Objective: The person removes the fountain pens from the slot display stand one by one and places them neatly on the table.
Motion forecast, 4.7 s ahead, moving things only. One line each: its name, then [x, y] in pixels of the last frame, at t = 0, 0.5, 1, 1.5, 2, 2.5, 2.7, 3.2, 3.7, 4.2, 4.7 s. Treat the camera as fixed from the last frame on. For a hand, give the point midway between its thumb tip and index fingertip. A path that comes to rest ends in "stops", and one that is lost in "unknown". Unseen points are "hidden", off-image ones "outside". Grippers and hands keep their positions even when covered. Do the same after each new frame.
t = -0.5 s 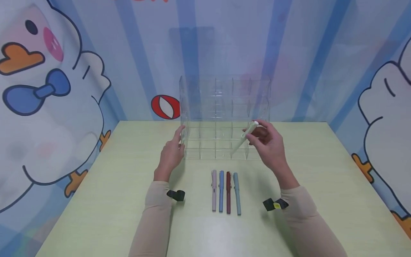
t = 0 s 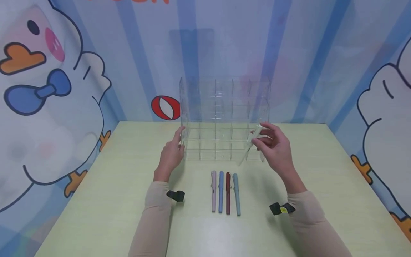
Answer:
pale green-white fountain pen: [250, 146] [249, 151] [248, 156] [249, 164] [250, 173] [250, 177] [250, 179] [248, 184] [246, 188] [244, 190] [242, 190]
right hand: [253, 132] [250, 136] [248, 138] [247, 145] [247, 153] [246, 158] [246, 160] [243, 165] [241, 169] stops

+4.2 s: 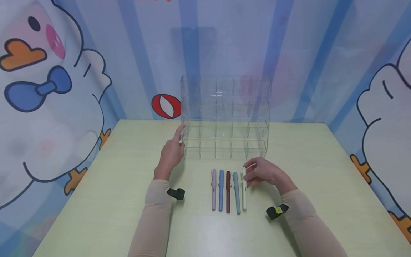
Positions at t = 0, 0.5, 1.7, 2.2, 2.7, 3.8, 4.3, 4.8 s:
right hand: [240, 169] [239, 169] [240, 173] [240, 174] [240, 175] [240, 175] [242, 168] [243, 152]

